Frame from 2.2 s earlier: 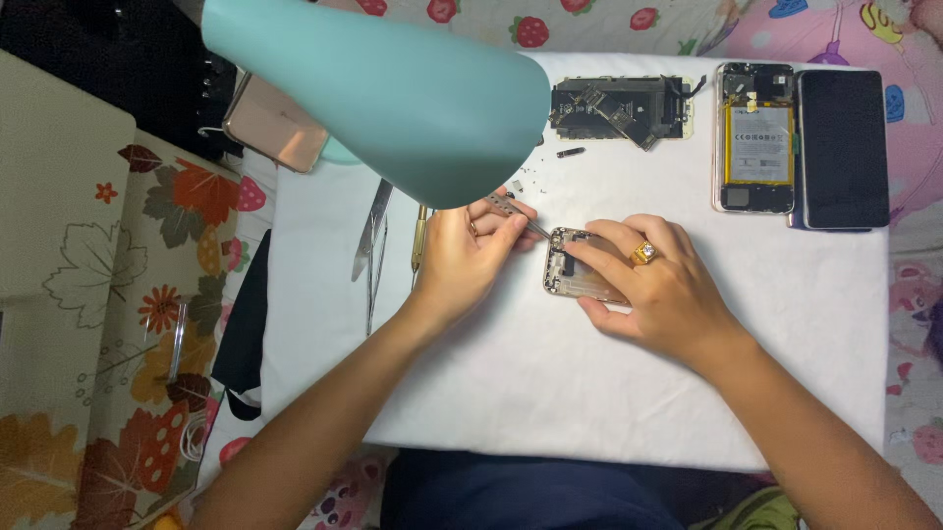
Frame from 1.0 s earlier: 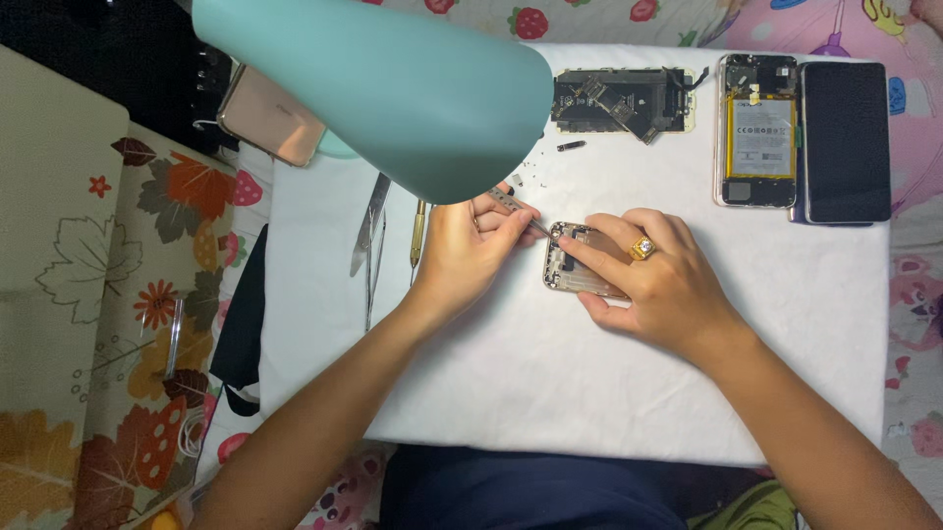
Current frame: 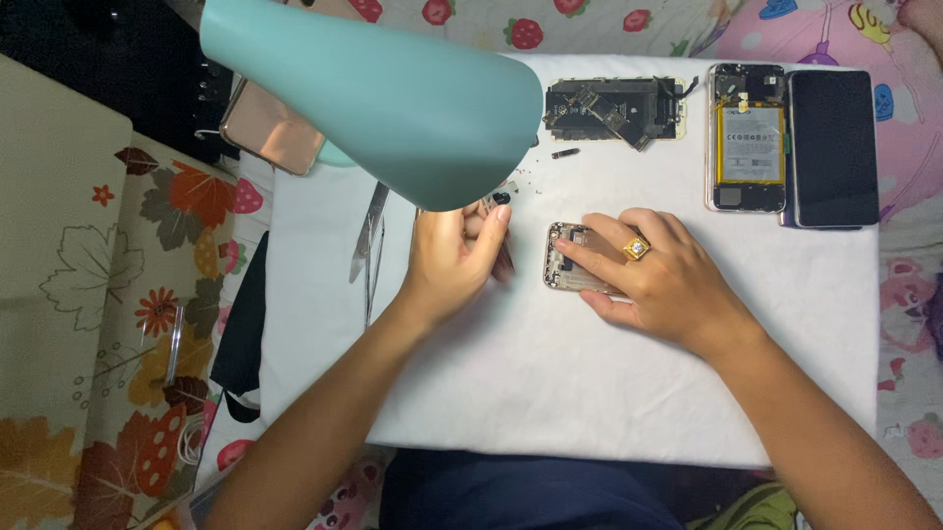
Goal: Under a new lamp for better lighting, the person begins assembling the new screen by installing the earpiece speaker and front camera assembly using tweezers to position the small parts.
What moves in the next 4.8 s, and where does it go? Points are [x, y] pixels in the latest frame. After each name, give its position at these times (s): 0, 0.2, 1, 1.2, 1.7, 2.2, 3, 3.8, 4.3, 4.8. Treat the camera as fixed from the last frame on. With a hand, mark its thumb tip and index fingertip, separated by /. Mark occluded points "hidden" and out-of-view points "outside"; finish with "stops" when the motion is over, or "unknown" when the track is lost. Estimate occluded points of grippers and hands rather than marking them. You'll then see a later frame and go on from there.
perforated metal tweezers: [494, 228] [500, 219] [495, 214] [498, 217] [498, 217] [495, 213] [505, 212] [541, 230] [553, 234] [550, 234]
left hand: [501, 216]/[507, 221] [512, 223]/[516, 200] [533, 232]/[518, 219] [534, 234]/[520, 221] [530, 231]/[516, 217] [526, 228]/[509, 217] [532, 221]/[514, 208] [566, 248]/[574, 247] [566, 266]/[553, 275] [573, 270]/[559, 279]
right hand: [580, 298]/[567, 254] [581, 298]/[567, 253] [581, 296]/[572, 252] [581, 297]/[570, 253] [581, 298]/[570, 252] [580, 297]/[569, 253] [571, 271]/[569, 248] [586, 266]/[588, 269] [570, 282]/[572, 269] [575, 277]/[579, 281]

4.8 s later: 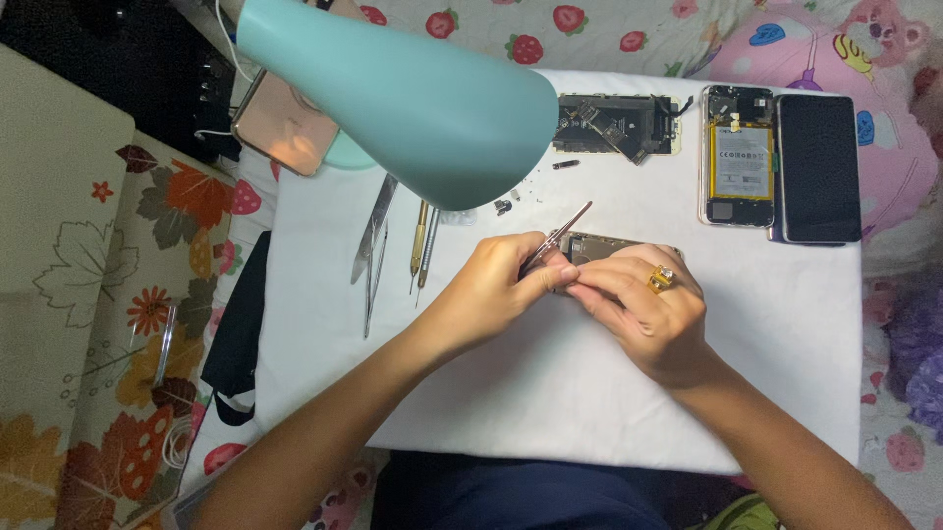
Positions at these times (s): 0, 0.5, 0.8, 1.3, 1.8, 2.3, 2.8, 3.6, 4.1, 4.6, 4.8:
perforated metal tweezers: [551, 241] [547, 234] [552, 239] [523, 216] [527, 222] [532, 218] [510, 237] [490, 237] [522, 292] [519, 312] [510, 313]
left hand: [573, 277]/[559, 285] [565, 266]/[557, 268] [568, 269]/[553, 280] [532, 234]/[535, 251] [531, 237]/[537, 256] [539, 229]/[535, 258] [523, 267]/[516, 269] [522, 263]/[510, 239] [543, 295]/[545, 287] [541, 301]/[536, 307] [543, 307]/[537, 311]
right hand: [575, 283]/[579, 287] [574, 268]/[581, 273] [573, 276]/[572, 274] [566, 257]/[571, 253] [565, 258]/[570, 253] [567, 256]/[572, 254] [566, 259]/[569, 258] [567, 304]/[571, 264] stops

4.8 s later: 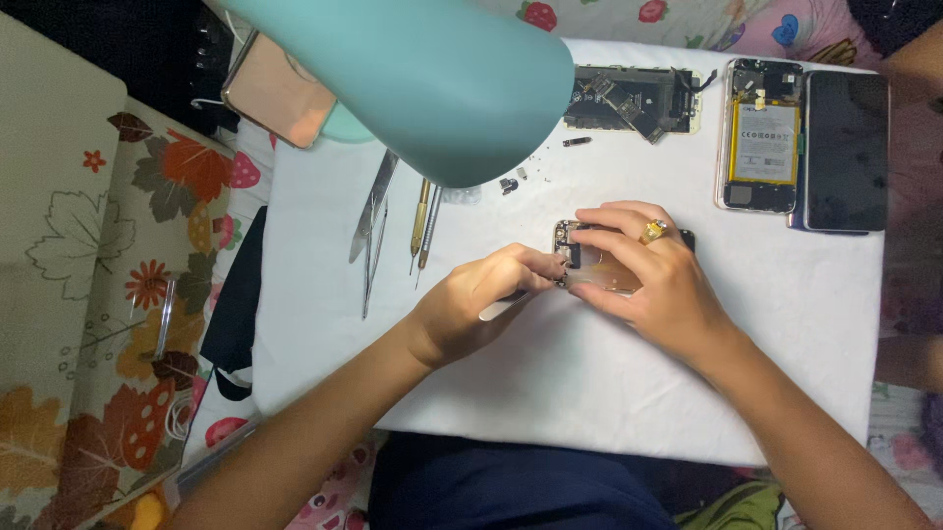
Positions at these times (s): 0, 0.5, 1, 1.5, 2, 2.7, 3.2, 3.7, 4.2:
perforated metal tweezers: [513, 299] [509, 312] [499, 240] [496, 231] [505, 218] [488, 210] stops
tiny black and silver phone component: hidden [574, 270] [574, 261] [573, 255] [581, 247] [561, 241] stops
left hand: [547, 294]/[540, 298] [550, 309]/[541, 316] [540, 258]/[513, 241] [539, 247]/[514, 228] [539, 229]/[515, 213] [527, 223]/[507, 208] stops
right hand: [573, 290]/[577, 245] [574, 282]/[578, 268] [576, 271]/[580, 265] [571, 270]/[577, 264] [581, 256]/[594, 253] [571, 256]/[577, 250] [574, 250]/[575, 248] stops

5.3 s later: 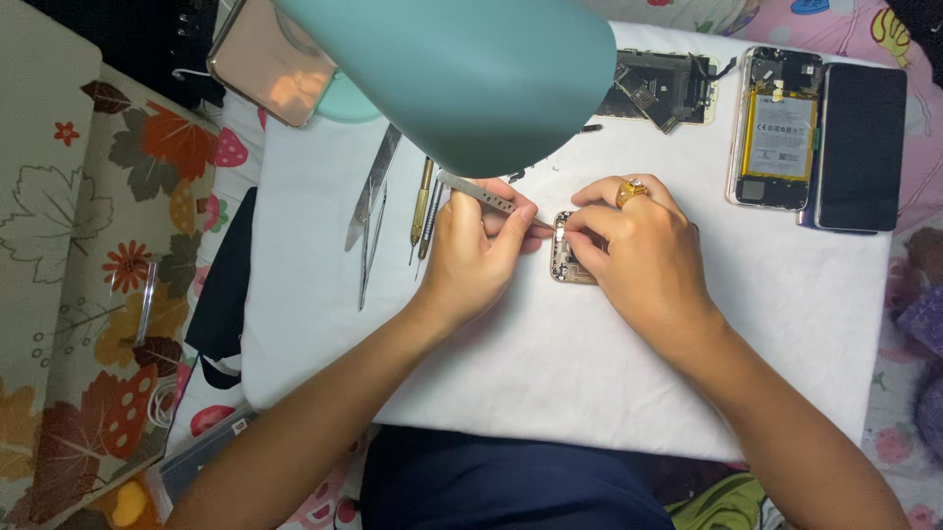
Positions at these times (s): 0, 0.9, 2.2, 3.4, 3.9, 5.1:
left hand: [528, 214]/[512, 204] [534, 220]/[518, 210] [539, 220]/[528, 214] [537, 223]/[525, 215] [535, 216]/[522, 209] [532, 219]/[518, 209]
right hand: [580, 239]/[579, 239] [579, 242]/[577, 243] [565, 282]/[560, 250] [564, 240]/[571, 234] stops

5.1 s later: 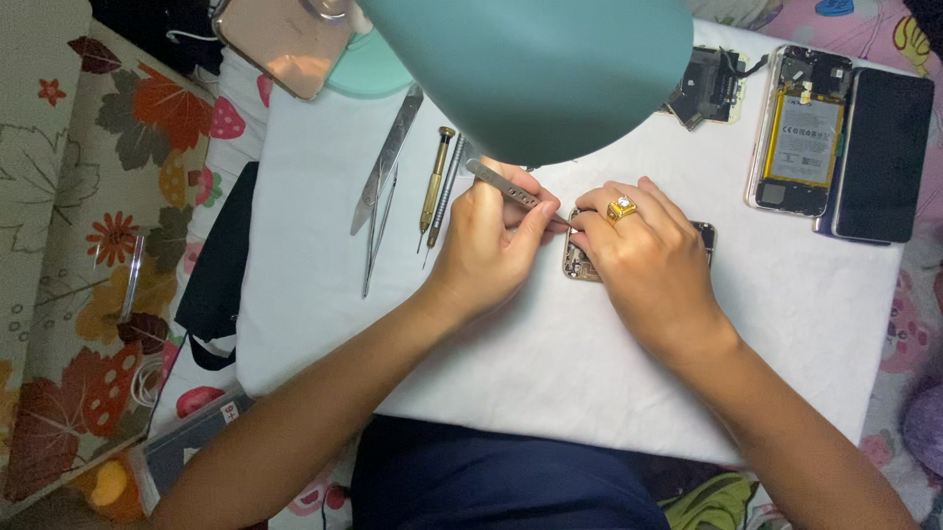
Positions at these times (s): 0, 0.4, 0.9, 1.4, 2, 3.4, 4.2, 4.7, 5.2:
right hand: [575, 235]/[586, 232] [576, 234]/[587, 232] [575, 235]/[579, 232] [578, 235]/[582, 236] [583, 275]/[583, 246] [574, 284]/[582, 246] [585, 230]/[589, 230] stops

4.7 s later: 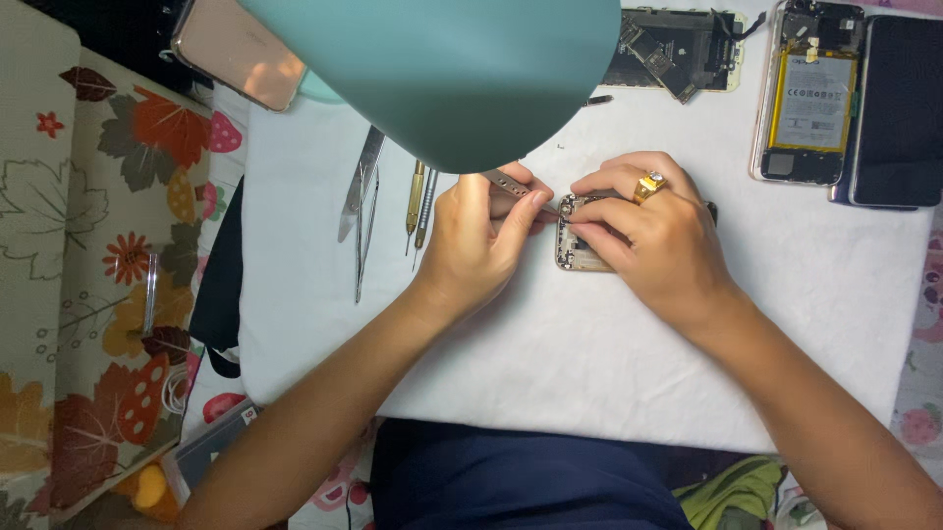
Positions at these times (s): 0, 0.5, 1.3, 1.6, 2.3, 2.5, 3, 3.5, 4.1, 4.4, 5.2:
left hand: [540, 202]/[526, 188] [536, 198]/[523, 186] [536, 195]/[516, 183] [537, 196]/[517, 179] [532, 181]/[538, 197] [531, 179]/[535, 189] [529, 175]/[538, 189] [532, 189]/[529, 190] [534, 189]/[507, 168] [536, 196]/[512, 174] [540, 198]/[529, 179]
right hand: [576, 221]/[582, 224] [575, 214]/[580, 218] [566, 213]/[589, 207] [573, 210]/[586, 211] [571, 226]/[576, 217] [574, 236]/[576, 223] [576, 235]/[586, 220] [573, 218]/[588, 222] [575, 217]/[580, 222] stops

